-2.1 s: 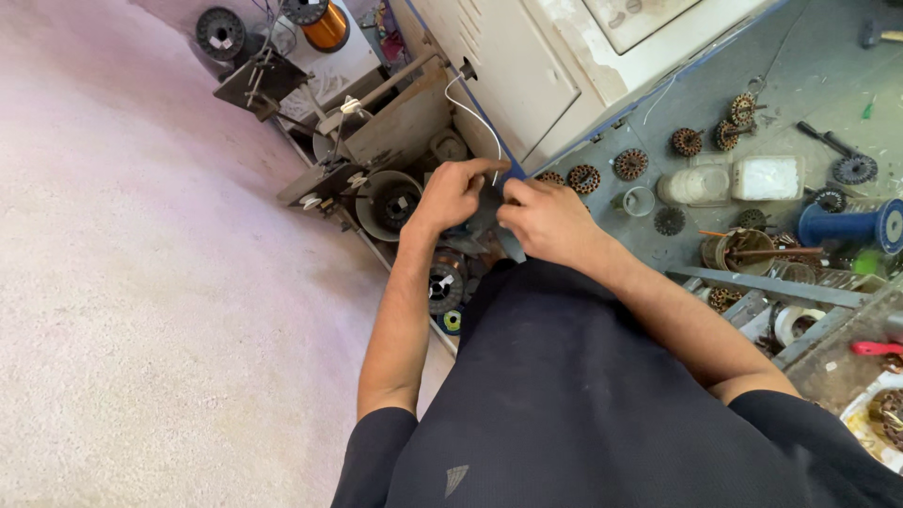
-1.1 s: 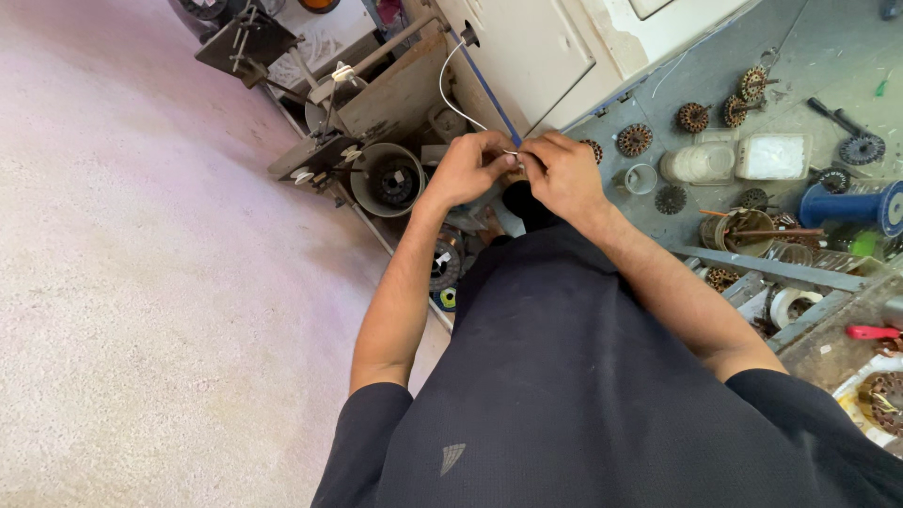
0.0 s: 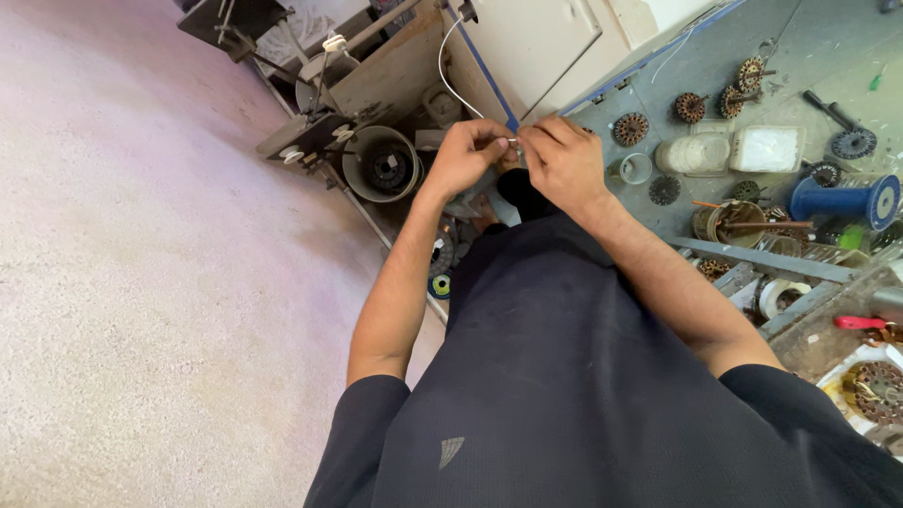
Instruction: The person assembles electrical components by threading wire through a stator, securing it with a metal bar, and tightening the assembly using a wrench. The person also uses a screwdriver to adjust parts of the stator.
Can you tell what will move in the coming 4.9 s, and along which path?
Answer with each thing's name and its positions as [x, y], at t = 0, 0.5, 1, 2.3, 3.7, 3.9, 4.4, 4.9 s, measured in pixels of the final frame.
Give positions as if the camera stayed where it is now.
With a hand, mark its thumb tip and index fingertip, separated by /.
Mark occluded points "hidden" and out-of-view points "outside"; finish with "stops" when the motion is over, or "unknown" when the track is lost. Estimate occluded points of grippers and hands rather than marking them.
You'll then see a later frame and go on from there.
left hand: [507, 141]/[512, 143] [509, 149]/[508, 146] [505, 152]/[505, 145] [502, 143]/[498, 108] [510, 158]/[509, 149] [503, 154]/[505, 148] [506, 150]/[508, 143] [452, 89]/[435, 76]
right hand: [525, 140]/[523, 134] [522, 142]/[521, 137] [517, 145]/[517, 141] [524, 141]/[527, 138] [520, 151]/[520, 146] [519, 154]/[519, 147] [513, 170]/[515, 162] [594, 188]/[596, 159]

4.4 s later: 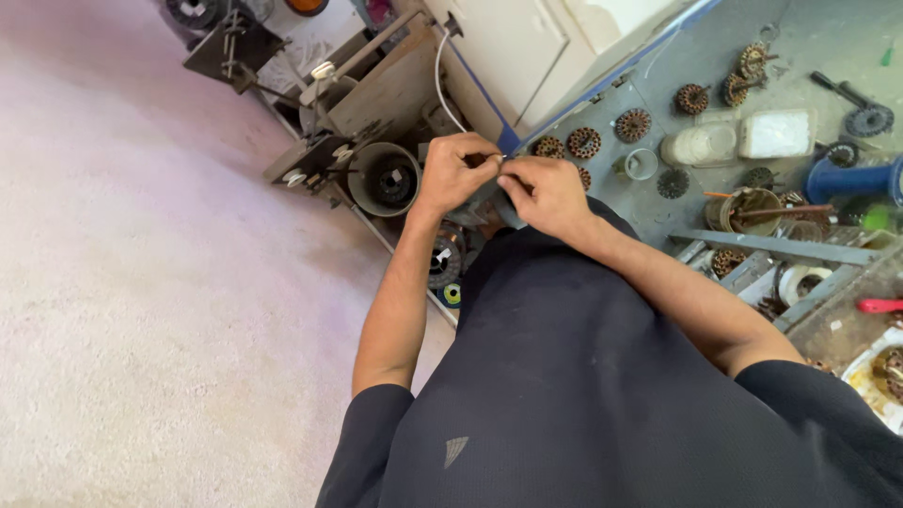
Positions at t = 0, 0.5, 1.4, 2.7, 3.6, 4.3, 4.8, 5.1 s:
white wire: [442, 99] [422, 97] hidden hidden outside outside outside outside
left hand: [494, 158]/[495, 151] [440, 102]/[422, 91] [562, 249]/[531, 239] outside outside outside outside outside
right hand: [502, 177]/[504, 168] [586, 187]/[585, 159] outside outside outside outside outside outside

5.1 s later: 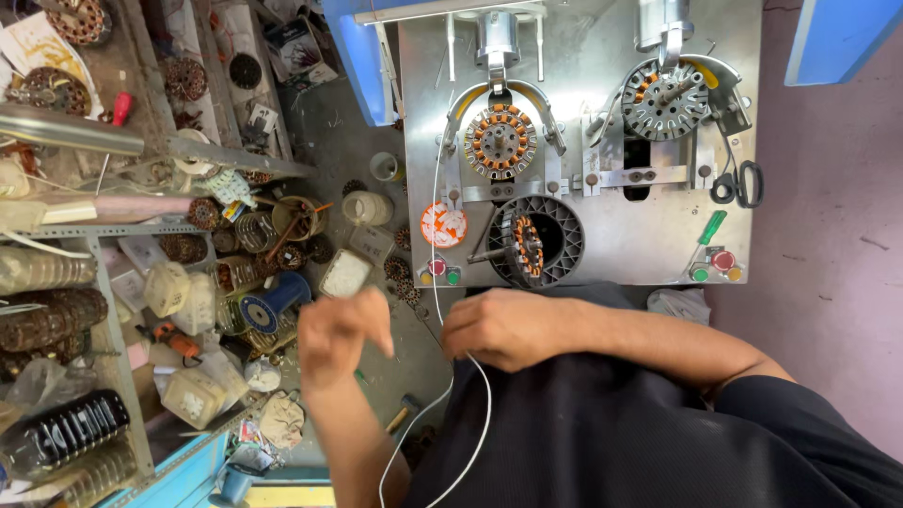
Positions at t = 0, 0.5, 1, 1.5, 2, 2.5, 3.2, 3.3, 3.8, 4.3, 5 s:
white wire: [473, 364] [356, 315] [283, 295] [278, 355] [276, 382] [332, 274] [414, 204] [424, 184] [462, 128] [469, 113] [455, 109]
left hand: [336, 333]/[385, 334] [454, 106]/[452, 108] [389, 227]/[397, 229] [381, 300]/[383, 293] [319, 285]/[318, 280] [357, 190]/[361, 189] [405, 175]/[407, 173] [410, 142]/[414, 146] [454, 86]/[467, 69] [460, 87]/[474, 61] [468, 84]/[470, 65]
right hand: [465, 358]/[452, 353] [357, 403]/[323, 401] [399, 220]/[372, 197] [414, 299]/[400, 294] [411, 227]/[405, 219] [428, 184]/[426, 168] [421, 218]/[420, 209] [436, 211]/[435, 212] [447, 140]/[452, 145] [460, 125]/[464, 134] [458, 82]/[461, 91]

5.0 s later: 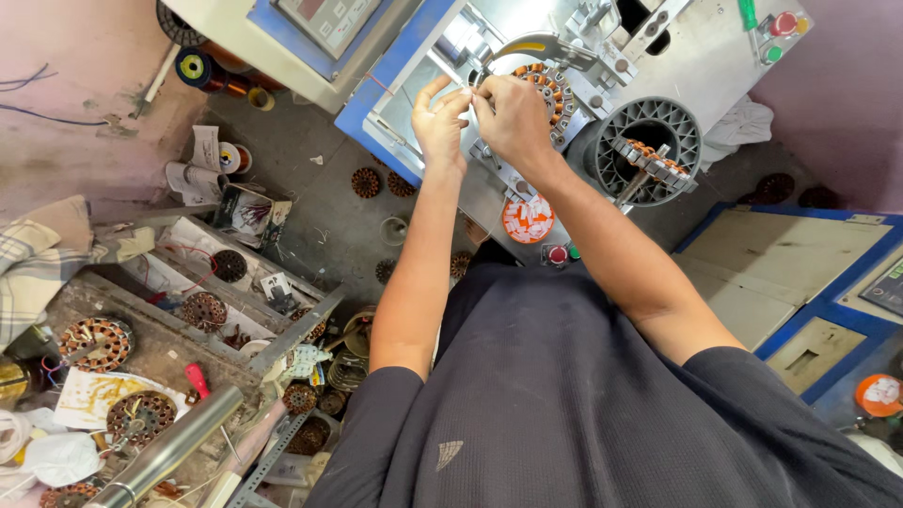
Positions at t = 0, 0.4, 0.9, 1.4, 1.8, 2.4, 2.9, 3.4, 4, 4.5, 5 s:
white wire: [480, 120] [499, 180] [494, 186] [488, 138] [493, 137] [499, 134] [492, 132] [500, 136] [493, 147] [498, 140] [485, 124]
left hand: [469, 91]/[450, 77] [468, 88]/[439, 79] [458, 86]/[443, 79] [467, 87]/[466, 89] [463, 85]/[439, 85] [462, 85]/[432, 85] [464, 96]/[427, 97] [462, 86]/[415, 90] [453, 94]/[418, 95] [455, 90]/[413, 83] [448, 77]/[443, 71]
right hand: [474, 94]/[482, 99] [478, 95]/[487, 100] [468, 87]/[474, 78] [535, 161]/[540, 138] [577, 264]/[577, 248] [717, 158]/[722, 146] [747, 24]/outside [747, 28]/outside [452, 79]/[450, 87] [427, 22]/[421, 33] [461, 64]/[455, 59]

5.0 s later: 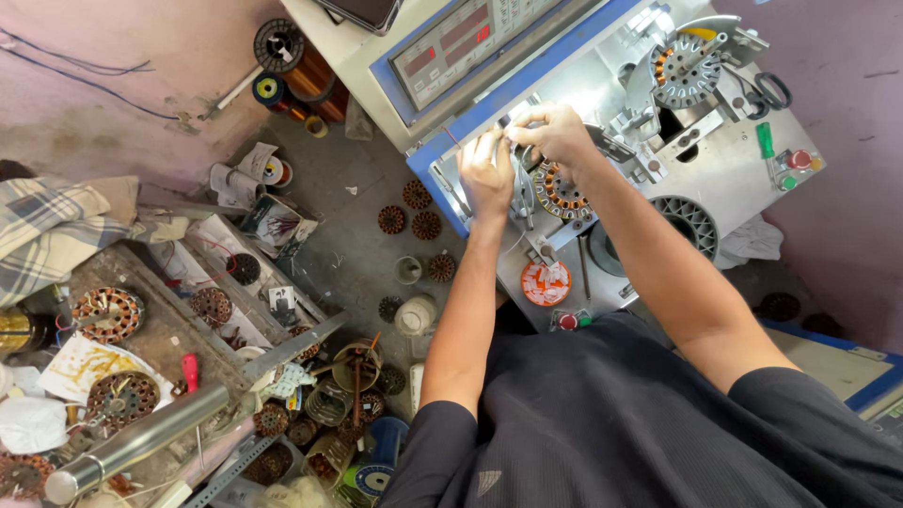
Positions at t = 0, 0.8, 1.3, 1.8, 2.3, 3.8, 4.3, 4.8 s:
white wire: [528, 186] [527, 196] [528, 196] [527, 194] [523, 201] [513, 201] [521, 199] [524, 206]
left hand: [505, 140]/[501, 134] [508, 125]/[511, 120] [521, 127]/[520, 125] [512, 115]/[508, 125] [533, 126]/[536, 116] [536, 131]/[537, 121] [535, 134]/[538, 124] [532, 133]/[533, 127]
right hand: [517, 132]/[512, 127] [527, 134]/[527, 130] [693, 91]/[691, 86] [645, 126]/[648, 132] [544, 122]/[539, 116] [538, 117]/[539, 117] [538, 121]/[535, 116] [540, 124]/[533, 119]

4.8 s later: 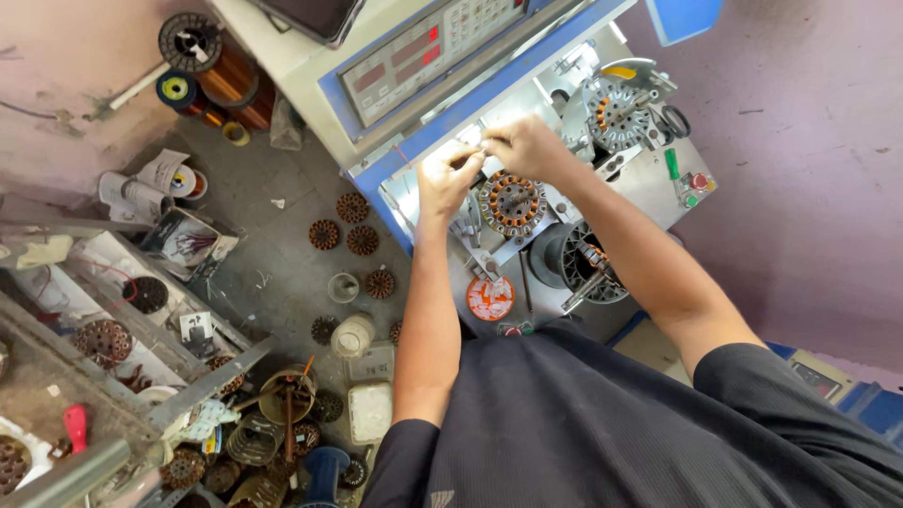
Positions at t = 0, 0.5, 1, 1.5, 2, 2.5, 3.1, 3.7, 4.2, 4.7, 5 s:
white wire: [473, 226] [488, 222] [494, 221] [510, 219] [512, 208] [498, 222] [476, 178] [510, 219] [655, 402] [611, 397] [589, 501]
left hand: [479, 154]/[479, 149] [469, 149]/[470, 146] [482, 142]/[473, 119] [492, 142]/[490, 136] [492, 144]/[491, 140] [492, 139]/[489, 137] [467, 176]/[458, 175] [520, 230]/[514, 237] [570, 352]/[570, 329] [499, 254]/[502, 245] [542, 336]/[544, 329]
right hand: [487, 146]/[480, 141] [474, 144]/[476, 124] [476, 145]/[471, 143] [486, 140]/[483, 140] [510, 117]/[505, 115] [498, 129]/[496, 129] [537, 151]/[524, 133] [546, 180]/[533, 162] [645, 326]/[630, 334] [639, 372]/[631, 374] [578, 300]/[553, 292]

